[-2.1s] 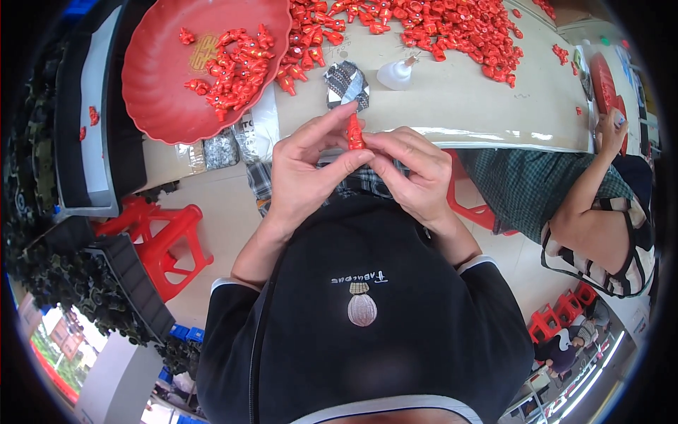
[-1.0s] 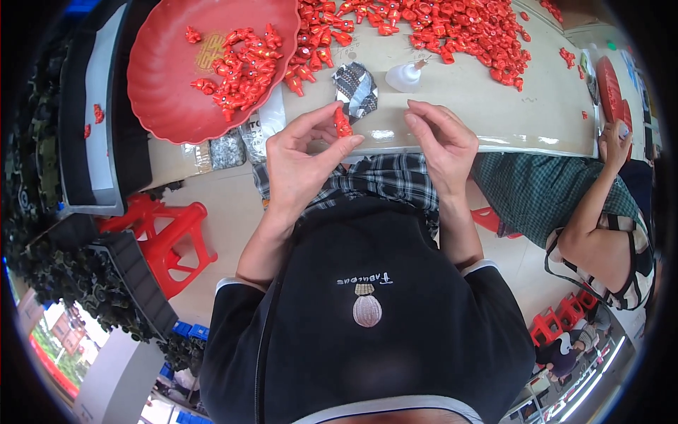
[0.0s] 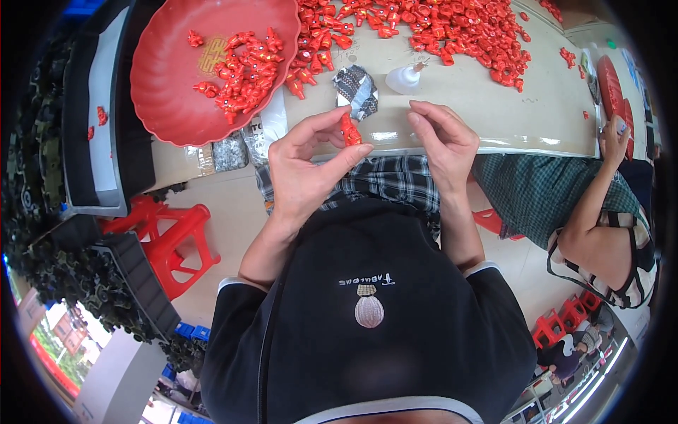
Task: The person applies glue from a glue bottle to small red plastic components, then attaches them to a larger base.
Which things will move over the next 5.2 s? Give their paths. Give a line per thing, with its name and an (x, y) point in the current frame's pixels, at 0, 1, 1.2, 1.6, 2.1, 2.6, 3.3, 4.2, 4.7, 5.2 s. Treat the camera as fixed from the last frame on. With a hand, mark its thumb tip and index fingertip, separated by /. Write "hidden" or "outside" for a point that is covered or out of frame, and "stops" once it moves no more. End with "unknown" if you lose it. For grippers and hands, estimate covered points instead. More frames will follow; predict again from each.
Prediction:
red plastic figurine: hidden (348, 127) (348, 127) (351, 124) (356, 123) (364, 127) (366, 128) (267, 96) (239, 86) hidden

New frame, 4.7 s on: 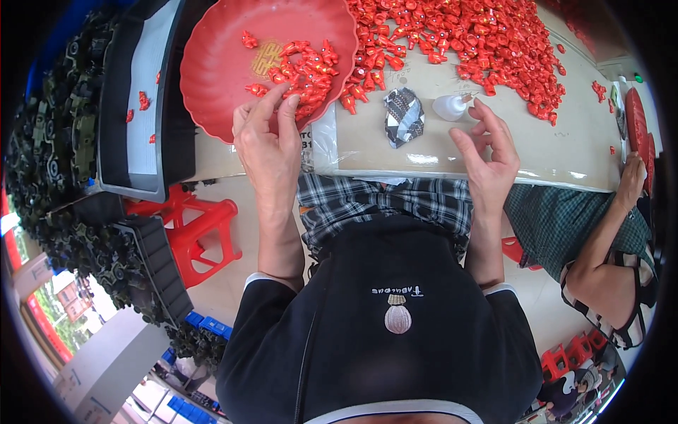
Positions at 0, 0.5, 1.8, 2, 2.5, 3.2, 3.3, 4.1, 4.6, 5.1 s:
white glue bottle: (450, 107) (457, 110) (486, 126) (474, 132) (486, 174) (478, 177) (477, 178) (463, 178) stops
pointed red plastic head piece: hidden hidden (458, 132) (445, 144) (400, 133) (394, 131) stops
left hand: (293, 98)/(284, 87) (370, 100)/(368, 84) (451, 139)/(459, 116) (440, 151)/(448, 122) (383, 139)/(394, 116) (376, 134)/(389, 111) stops
right hand: (455, 131)/(475, 102) (447, 120)/(463, 100) (475, 128)/(495, 111) (467, 134)/(483, 111) (472, 183)/(489, 149) (454, 185)/(472, 152) (451, 184)/(469, 151) (440, 183)/(456, 153) stops

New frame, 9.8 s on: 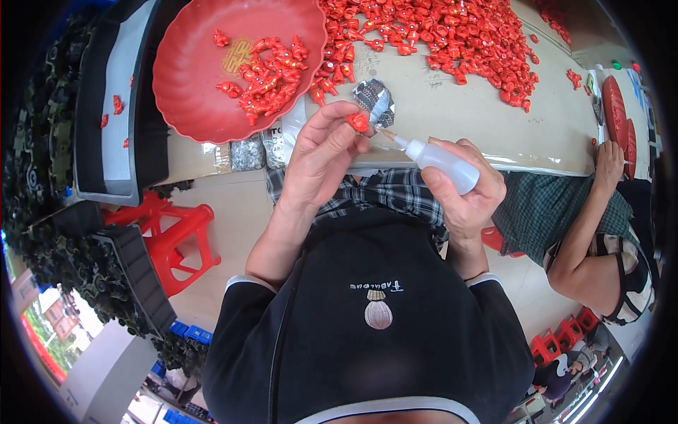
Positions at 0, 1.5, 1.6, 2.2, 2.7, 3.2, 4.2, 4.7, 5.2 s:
white glue bottle: (444, 166) (420, 94) stops
pointed red plastic head piece: (358, 122) (381, 141) (384, 141) (387, 144) (394, 148) (395, 155) (388, 160) (387, 153) (384, 152)
red plastic base piece: (460, 78) (468, 95) (470, 95) (472, 114) (428, 142) (416, 156) (408, 164) (407, 159) (405, 158)
left hand: (346, 129)/(353, 106) (365, 141)/(383, 125) (367, 140)/(385, 125) (372, 145)/(389, 130) (384, 152)/(397, 136) (393, 160)/(401, 141) (386, 161)/(393, 150) (387, 157)/(391, 145) (383, 156)/(387, 142)
right hand: (420, 171)/(438, 141) (471, 107)/(474, 93) (469, 107)/(473, 92) (458, 121)/(465, 101) (422, 156)/(417, 126) (414, 171)/(415, 143) (412, 168)/(409, 146) (405, 166)/(408, 143) (403, 165)/(404, 143)

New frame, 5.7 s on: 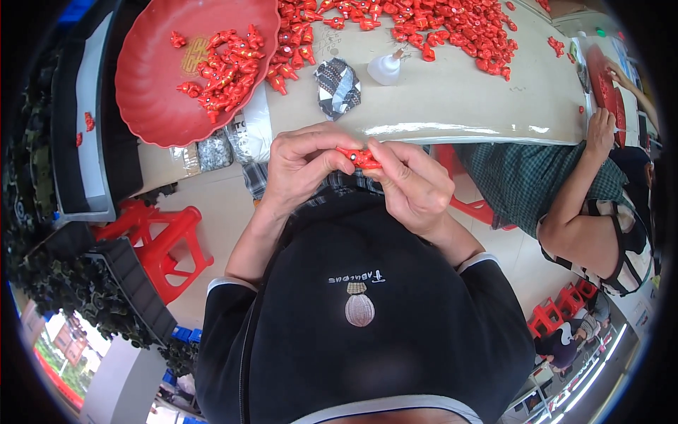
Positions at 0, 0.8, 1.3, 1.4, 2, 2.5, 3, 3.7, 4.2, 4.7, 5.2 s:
pointed red plastic head piece: (351, 156) (351, 146) (351, 144) (351, 144) (352, 141) stops
red plastic base piece: (369, 160) (369, 150) (369, 148) (369, 148) (370, 145) (370, 141) (371, 146) (372, 153) (371, 149) stops
left hand: (354, 160)/(357, 143) (350, 147)/(359, 136) (349, 145)/(358, 134) (349, 145)/(358, 134) (350, 143)/(356, 132) (351, 137)/(357, 129) (351, 137)/(357, 128) unknown
right hand: (371, 166)/(374, 140) (372, 161)/(373, 133) (372, 160)/(373, 131) (372, 159)/(372, 131) (373, 156)/(373, 129) (373, 147)/(367, 127) unknown

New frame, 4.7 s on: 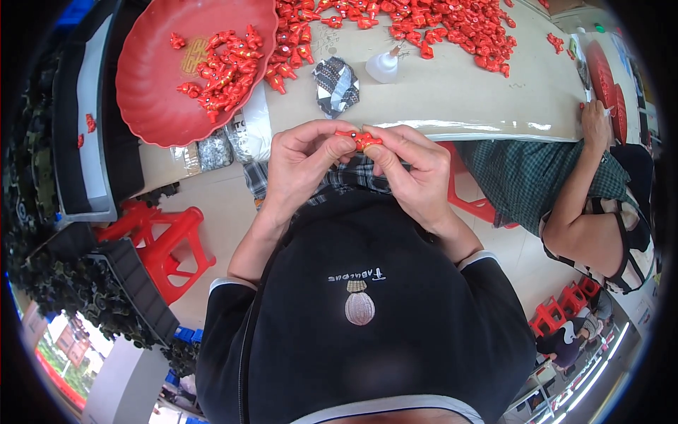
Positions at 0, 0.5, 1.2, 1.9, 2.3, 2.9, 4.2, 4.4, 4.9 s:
white glue bottle: (382, 66) (382, 66) (382, 66) (382, 66) (382, 66) (382, 66) (382, 66) (382, 66) (475, 90)
pointed red plastic head piece: (351, 136) (351, 137) (351, 138) (354, 140) (354, 136) (355, 137) (249, 83) hidden hidden
right hand: (371, 147)/(366, 126) (372, 149)/(366, 130) (367, 165)/(370, 131) (373, 148)/(368, 131) (372, 142)/(365, 134) (371, 143)/(364, 133) (402, 95)/(412, 73) (383, 83)/(397, 57) (451, 93)/(470, 80)

